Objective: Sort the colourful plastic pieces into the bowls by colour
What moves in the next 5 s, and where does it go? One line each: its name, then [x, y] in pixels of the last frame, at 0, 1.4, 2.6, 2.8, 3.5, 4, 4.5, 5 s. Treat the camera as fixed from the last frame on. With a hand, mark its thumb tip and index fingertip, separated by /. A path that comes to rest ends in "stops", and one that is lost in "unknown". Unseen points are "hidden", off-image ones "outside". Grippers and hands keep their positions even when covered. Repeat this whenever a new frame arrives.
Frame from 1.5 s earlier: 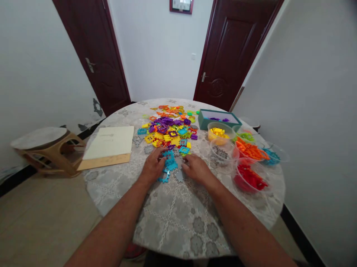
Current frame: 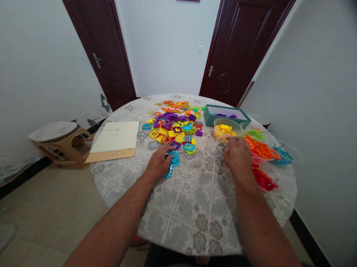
blue open square piece: [168, 172] [168, 173] [178, 162] [188, 152] [196, 148] [197, 147] [178, 160] [194, 146]
solid blue square piece: [176, 162] [176, 162] [176, 162] [176, 162] [177, 165] [178, 165] [176, 162] [192, 147]
blue lattice piece: [173, 155] [189, 150] [180, 159] [189, 149] [198, 146] [199, 145] [179, 158] [195, 144]
left hand: [171, 156]/[176, 150] [171, 180]/[166, 168] [175, 164]/[174, 163] [174, 169]/[172, 162] [177, 164]/[177, 164] [183, 173]/[178, 167] [178, 158]/[178, 155] [181, 154]/[183, 149]
right hand: [231, 145]/[227, 138] [194, 152]/[193, 148] [184, 161]/[182, 156] [193, 153]/[192, 148] [203, 149]/[204, 148] [203, 149]/[204, 148] [186, 161]/[184, 158] [197, 151]/[198, 145]

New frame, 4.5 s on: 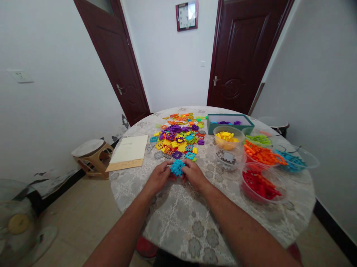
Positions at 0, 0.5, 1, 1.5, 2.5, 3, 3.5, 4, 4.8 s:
blue open square piece: [177, 168] [191, 154] [196, 152] [198, 152] [190, 151] [294, 137] [292, 152] [293, 156] hidden
solid blue square piece: [177, 170] [191, 155] [196, 153] [198, 153] [191, 152] [294, 138] hidden hidden hidden
blue lattice piece: [178, 166] [192, 153] [196, 150] [199, 151] [191, 150] [294, 136] hidden hidden hidden
blue square frame piece: [190, 156] [189, 155] [188, 154] [187, 153] [189, 152] [292, 137] hidden hidden hidden
left hand: [176, 166]/[178, 163] [180, 162]/[183, 158] [191, 158]/[189, 154] [187, 160]/[182, 145] [175, 157]/[175, 145] [177, 157]/[180, 152] stops
right hand: [184, 168]/[183, 166] [194, 159]/[195, 153] [199, 155]/[199, 151] [201, 156]/[202, 153] [194, 156]/[192, 148] [299, 142]/[301, 133] [301, 149]/[298, 147] [299, 154]/[294, 150] [299, 150]/[289, 141]

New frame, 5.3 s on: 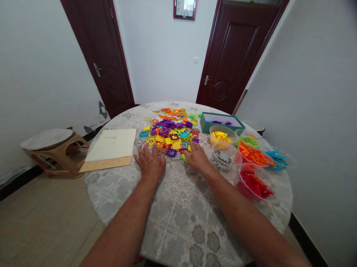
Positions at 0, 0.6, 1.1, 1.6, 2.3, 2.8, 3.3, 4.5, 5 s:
purple lattice piece: [172, 153] [177, 156] [186, 174] [187, 175] [187, 175] [187, 175] [187, 175] [190, 167] [189, 165]
light blue gear piece: hidden hidden [187, 165] [191, 158] [197, 153] [197, 154] [196, 154] [175, 157] [178, 159]
lime green square piece: [184, 157] [190, 168] [196, 179] stops
yellow connector piece: [189, 148] hidden hidden hidden [198, 166] [198, 166] hidden hidden hidden
orange gear ring: hidden hidden [176, 166] [175, 168] [168, 156] [164, 153] hidden [157, 157] [157, 157]
yellow connector piece: hidden hidden [172, 164] [175, 166] [168, 159] [164, 154] [162, 155] hidden [160, 155]
yellow square piece: hidden [170, 150] [187, 158] stops
grey lattice piece: hidden hidden [182, 180] [183, 180] [183, 180] [183, 180] [183, 180] [183, 172] [183, 177]
left hand: [161, 155]/[156, 145] [170, 160]/[166, 150] [174, 167]/[170, 165] [178, 173]/[180, 161] [170, 154]/[169, 153] [162, 150]/[163, 147] [160, 151]/[163, 149] [177, 159]/[177, 153] [180, 165]/[180, 155]
right hand: [186, 152]/[187, 143] [181, 153]/[182, 148] [191, 168]/[188, 164] [197, 163]/[193, 155] [201, 156]/[201, 163] [202, 157]/[201, 148] [200, 159]/[200, 148] [191, 172]/[189, 170] [193, 163]/[191, 159]

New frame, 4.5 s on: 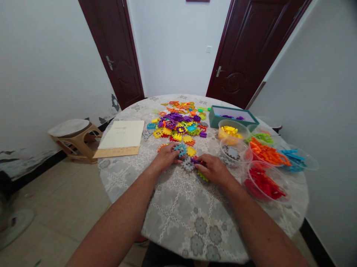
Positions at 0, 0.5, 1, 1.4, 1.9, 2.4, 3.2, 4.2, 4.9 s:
purple lattice piece: [195, 160] [194, 158] [183, 149] [183, 151] [184, 151] [189, 154] [191, 156] stops
red toothed piece: [198, 162] [198, 162] [196, 162] [196, 161] [197, 157] [193, 157] [198, 157] [199, 155] hidden
light blue gear piece: [180, 150] [184, 152] [178, 148] [178, 148] [179, 149] [185, 151] [187, 153] [183, 148] [184, 150]
left hand: [183, 152]/[182, 146] [185, 158]/[186, 148] [184, 153]/[182, 144] [182, 154]/[182, 144] [183, 156]/[184, 144] [191, 161]/[191, 149] [191, 159]/[192, 147] [189, 153]/[185, 143] [191, 154]/[188, 145]
right hand: [196, 165]/[194, 164] [198, 156]/[196, 152] [200, 161]/[196, 156] [197, 166]/[196, 157] [200, 158]/[197, 154] [196, 156]/[196, 153] [196, 156]/[194, 150] [198, 154]/[196, 152] [278, 168]/[273, 160]

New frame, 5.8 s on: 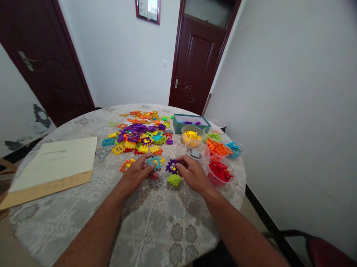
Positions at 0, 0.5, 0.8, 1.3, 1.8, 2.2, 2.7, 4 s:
purple lattice piece: [172, 166] [202, 161] [205, 162] [206, 164] [189, 116] [186, 120] stops
light blue gear piece: [155, 163] [156, 164] [155, 163] [156, 163] [157, 162] [162, 165] [205, 139] hidden
orange gear ring: [128, 165] [128, 165] [128, 165] [128, 165] [128, 165] [128, 165] hidden [137, 166]
yellow connector piece: [129, 164] [129, 164] [129, 164] [129, 164] [129, 164] [129, 164] hidden [136, 166]
left hand: [158, 165]/[155, 155] [160, 165]/[157, 156] [159, 165]/[155, 157] [159, 166]/[155, 158] [157, 164]/[154, 156] [160, 167]/[159, 161] [144, 156]/[142, 155] [140, 169]/[137, 159]
right hand: [177, 165]/[174, 164] [210, 164]/[207, 157] [212, 164]/[210, 159] [214, 166]/[210, 160] [197, 120]/[195, 114] [170, 155]/[168, 155] [210, 140]/[207, 138] [176, 180]/[174, 167]

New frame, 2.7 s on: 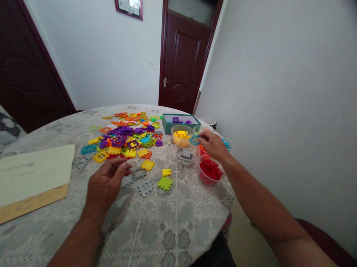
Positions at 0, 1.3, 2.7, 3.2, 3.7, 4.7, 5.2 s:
orange gear ring: hidden [123, 174] [123, 170] [125, 168] [139, 168] [209, 140] hidden
yellow connector piece: hidden [122, 174] [123, 169] [125, 169] [141, 167] [126, 169] [126, 172]
left hand: [129, 163]/[127, 161] [126, 177]/[123, 166] [127, 171]/[125, 158] [133, 172]/[127, 160] [143, 176]/[139, 160] [131, 173]/[124, 164] [129, 179]/[128, 165]
right hand: [200, 140]/[197, 138] [167, 184]/[164, 170] [168, 173]/[166, 171] [184, 130]/[181, 125] [146, 168]/[142, 167] [212, 138]/[210, 134] [176, 167]/[171, 165]

